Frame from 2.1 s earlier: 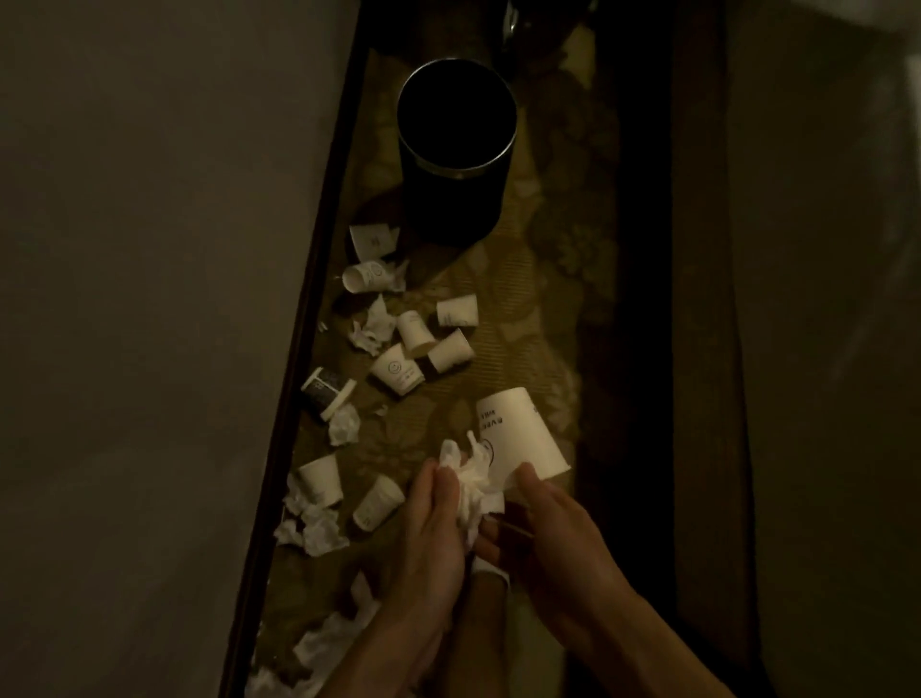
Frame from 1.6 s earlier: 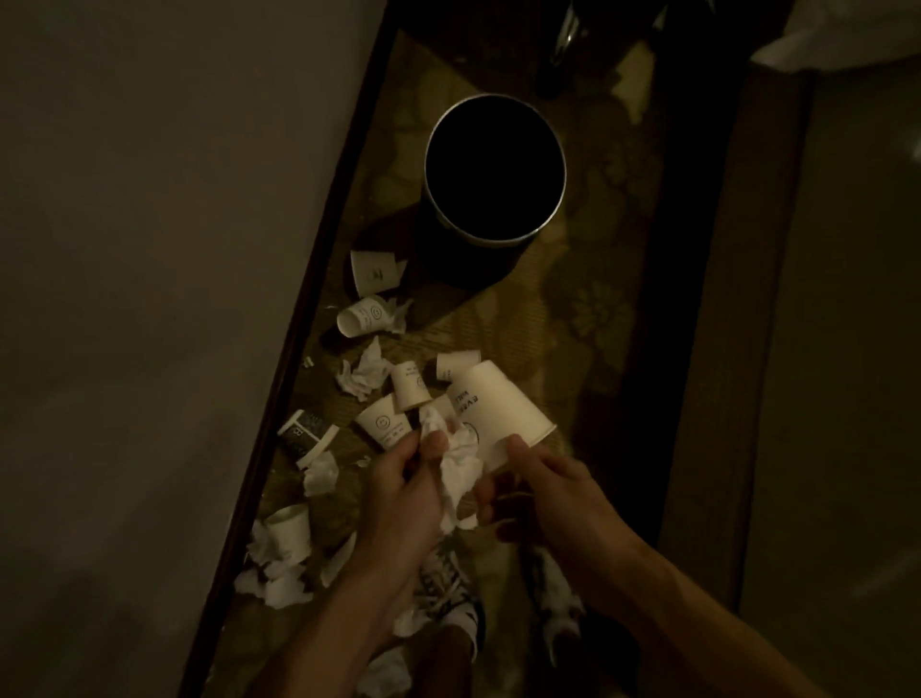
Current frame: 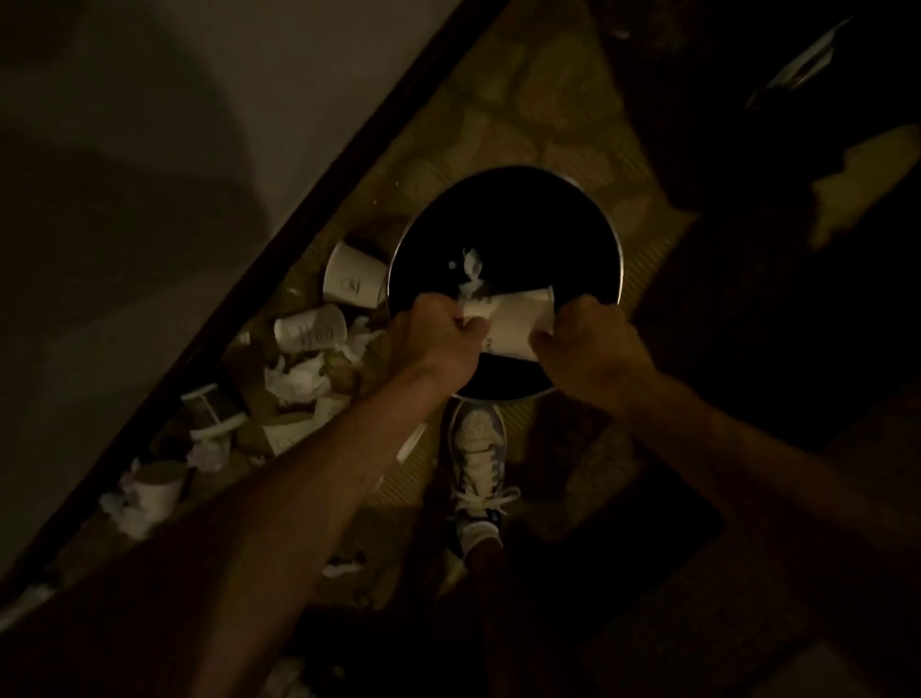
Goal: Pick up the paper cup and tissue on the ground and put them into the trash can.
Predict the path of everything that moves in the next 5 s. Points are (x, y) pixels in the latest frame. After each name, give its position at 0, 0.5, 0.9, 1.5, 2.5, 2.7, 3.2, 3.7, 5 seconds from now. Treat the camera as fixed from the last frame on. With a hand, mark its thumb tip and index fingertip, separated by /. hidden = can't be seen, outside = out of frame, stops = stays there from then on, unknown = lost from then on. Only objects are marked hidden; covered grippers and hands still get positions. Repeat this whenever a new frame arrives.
small twisted tissue scrap: (330, 586) (330, 586) (330, 586) (326, 581) (227, 606) (219, 615) hidden hidden hidden
narrow crumpled tissue: (235, 595) (235, 595) (235, 595) (235, 595) (235, 584) (238, 589) (227, 625) (239, 622) (214, 594)
left hand: (484, 314)/(472, 320) (325, 494)/(330, 529) outside (311, 584)/(321, 577) (222, 610)/(230, 608) (226, 614)/(239, 614) (203, 654)/(207, 658) (204, 697)/outside (204, 634)/(205, 632)
right hand: (538, 328)/(553, 320) (390, 487)/(405, 489) outside (318, 587)/(327, 582) (221, 601)/(215, 600) (210, 609)/(204, 612) (198, 641)/(212, 649) (214, 659)/(226, 655) (170, 620)/(192, 626)

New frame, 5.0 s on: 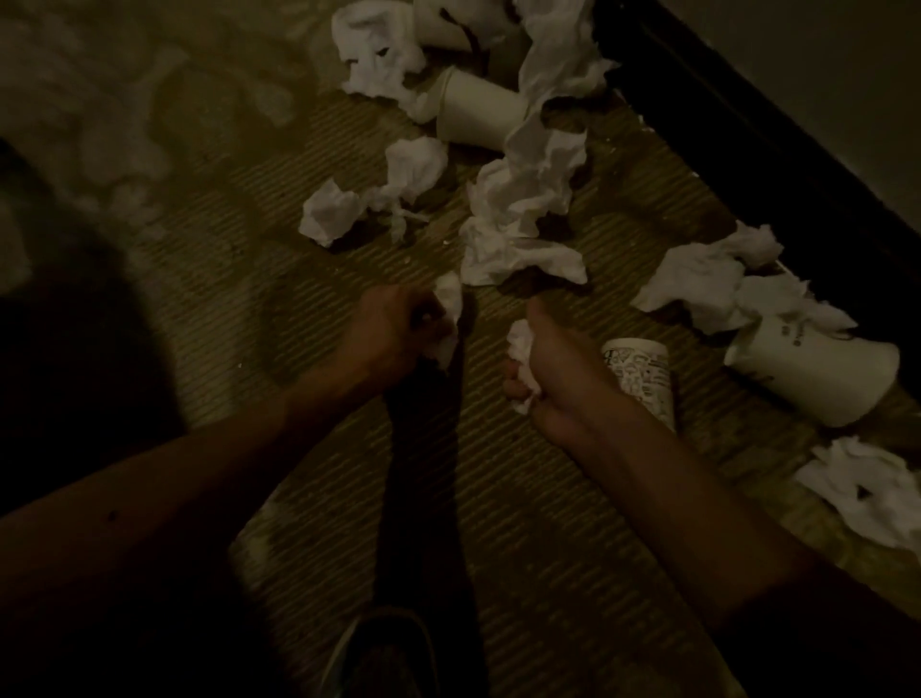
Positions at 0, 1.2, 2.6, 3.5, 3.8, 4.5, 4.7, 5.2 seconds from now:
narrow crumpled tissue: (521, 360) (805, 394) hidden hidden hidden hidden hidden hidden
large crumpled tissue: (701, 281) (716, 292) hidden hidden hidden hidden hidden hidden
left hand: (449, 321)/(444, 315) (708, 289)/(682, 281) unknown
right hand: (529, 297)/(504, 333) (819, 322)/(787, 341) unknown

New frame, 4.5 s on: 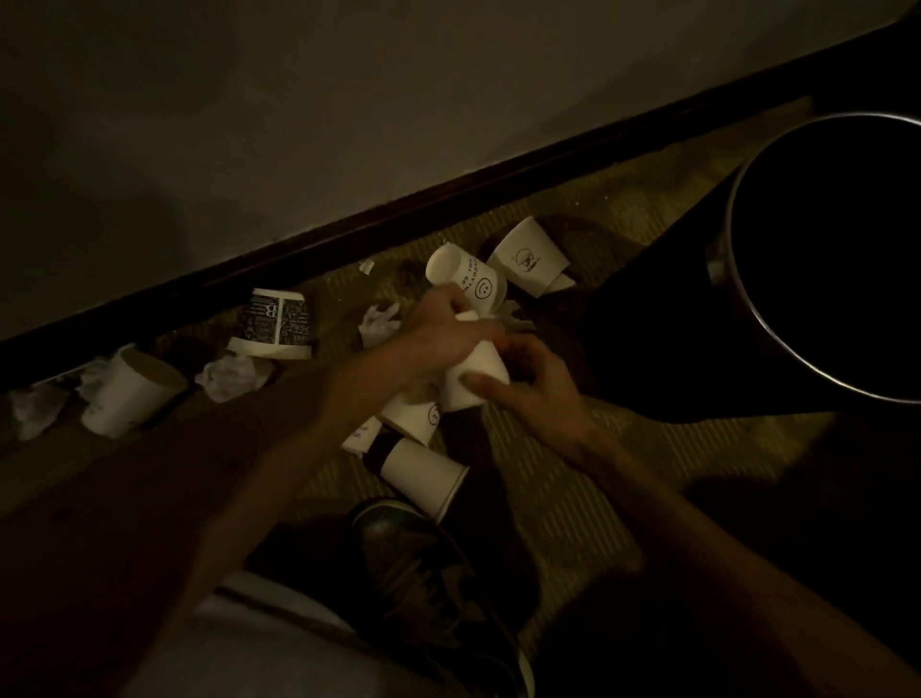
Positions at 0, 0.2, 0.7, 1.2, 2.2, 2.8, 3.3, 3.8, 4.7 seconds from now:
crumpled white tissue: (380, 324) (394, 324) (428, 324) (338, 295) (243, 337) (192, 359) (199, 205) (914, 230) hidden
thin crumpled tissue: (491, 329) (485, 330) (436, 360) (372, 335) (222, 379) hidden hidden hidden hidden
round crumpled tissue: (233, 377) (233, 377) (233, 377) (233, 377) hidden (223, 386) (172, 282) (901, 295) hidden
white paper cup with small print: (472, 374) (399, 342) (335, 385) (224, 335) (114, 446) (75, 470) outside (787, 372) outside
left hand: (505, 323)/(479, 315) (443, 309)/(429, 290) (425, 339)/(416, 308) (325, 289)/(317, 288) (228, 370)/(237, 343) (164, 385)/(174, 376) (142, 251)/(135, 244) outside outside/(899, 236)
right hand: (472, 368)/(486, 347) (493, 318)/(477, 328) (443, 343)/(427, 360) (395, 318)/(395, 312) (221, 349)/(219, 340) (224, 407)/(224, 383) (127, 246)/(136, 260) outside (902, 265)/(893, 236)

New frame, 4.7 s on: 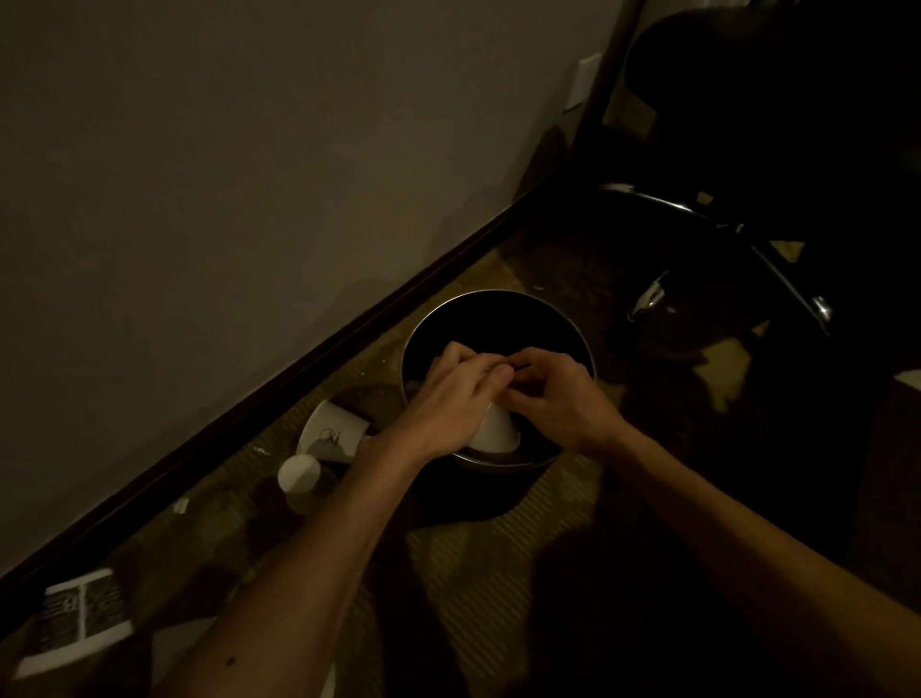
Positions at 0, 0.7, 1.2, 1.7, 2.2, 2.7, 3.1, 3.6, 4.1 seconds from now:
white paper cup with smiley and text: (304, 484) (304, 484) (308, 479) (264, 496) (185, 493) (234, 380) (384, 384) (487, 414) hidden
flattened paper cup with round logo: (334, 433) (334, 433) (334, 433) (311, 427) (265, 468) (415, 363) (475, 431) hidden hidden
left hand: (503, 365)/(507, 357) (318, 374)/(311, 376) (319, 521)/(301, 473) (267, 510)/(236, 504) (162, 486)/(121, 474) (197, 370)/(167, 330) (376, 369)/(360, 324) (492, 418)/(490, 373) (415, 404)/(403, 409)
right hand: (493, 385)/(491, 365) (332, 456)/(322, 445) (332, 449)/(357, 444) (314, 440)/(349, 431) (282, 467)/(295, 450) (447, 366)/(445, 324) (500, 423)/(494, 408) (510, 386)/(490, 388) (403, 460)/(396, 459)

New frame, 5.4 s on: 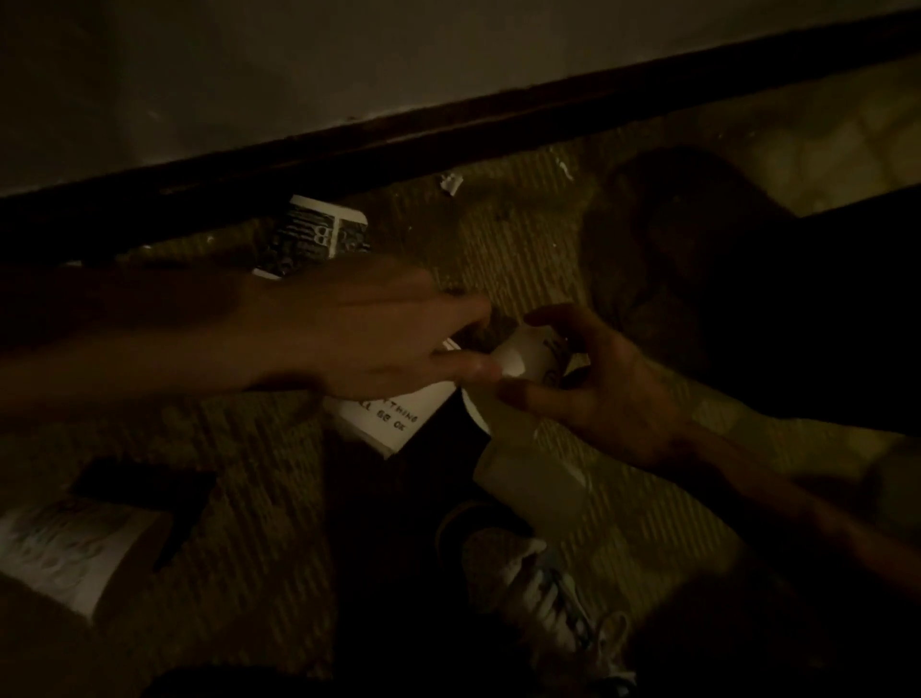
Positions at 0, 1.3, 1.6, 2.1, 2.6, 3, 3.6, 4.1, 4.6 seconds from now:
creased smiley slogan paper cup: (396, 410) (456, 382) hidden hidden outside outside outside outside outside
white paper cup with smiley print: (518, 377) (687, 321) hidden hidden outside outside hidden hidden hidden
white paper cup with dark spot: (532, 486) (841, 386) hidden outside outside outside hidden hidden hidden
left hand: (500, 367)/(489, 322) (686, 188)/(579, 263) unknown
right hand: (508, 386)/(521, 313) (871, 368)/(877, 294) unknown

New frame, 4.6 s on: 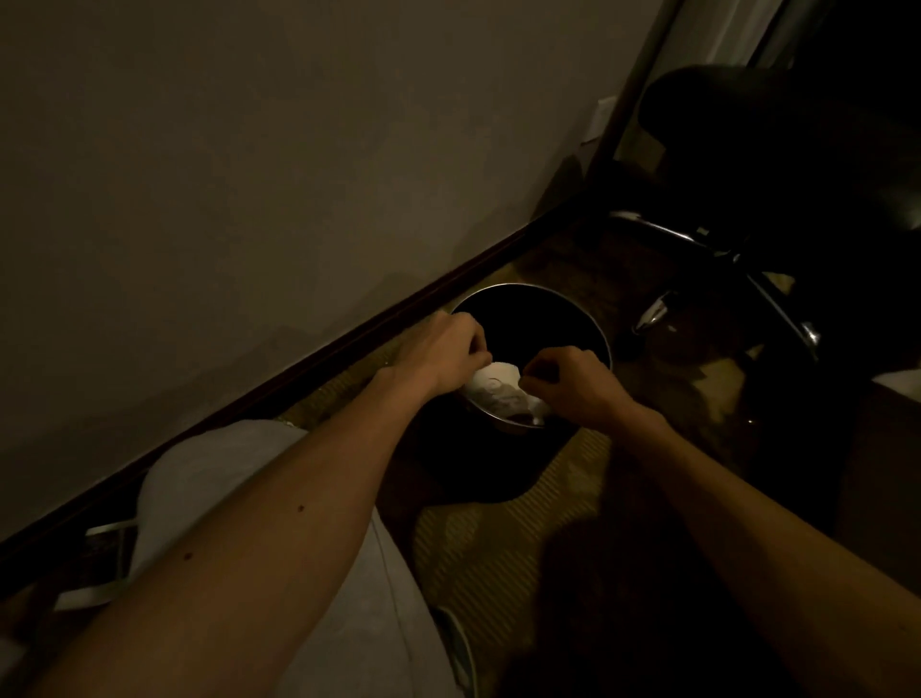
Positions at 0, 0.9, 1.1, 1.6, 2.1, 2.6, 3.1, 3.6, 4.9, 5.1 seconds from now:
black patterned paper cup: (98, 567) (98, 567) (98, 567) (131, 560) (39, 611) outside outside outside (148, 528) (160, 531)
white paper cup with dark lettering: outside outside outside outside outside outside outside outside (68, 618) (87, 610)
small crumpled tissue: hidden hidden hidden outside outside outside outside outside (142, 651) (151, 632)
left hand: (490, 353)/(484, 354) outside (41, 574)/(34, 579) (116, 584)/(108, 590) outside outside outside outside (148, 640)/(146, 620) (151, 638)/(150, 648)
right hand: (521, 381)/(522, 373) (43, 566)/(77, 546) (119, 563)/(121, 564) (108, 558)/(138, 549) (4, 617)/(51, 589) outside outside outside (134, 526)/(148, 542) (150, 527)/(159, 547)

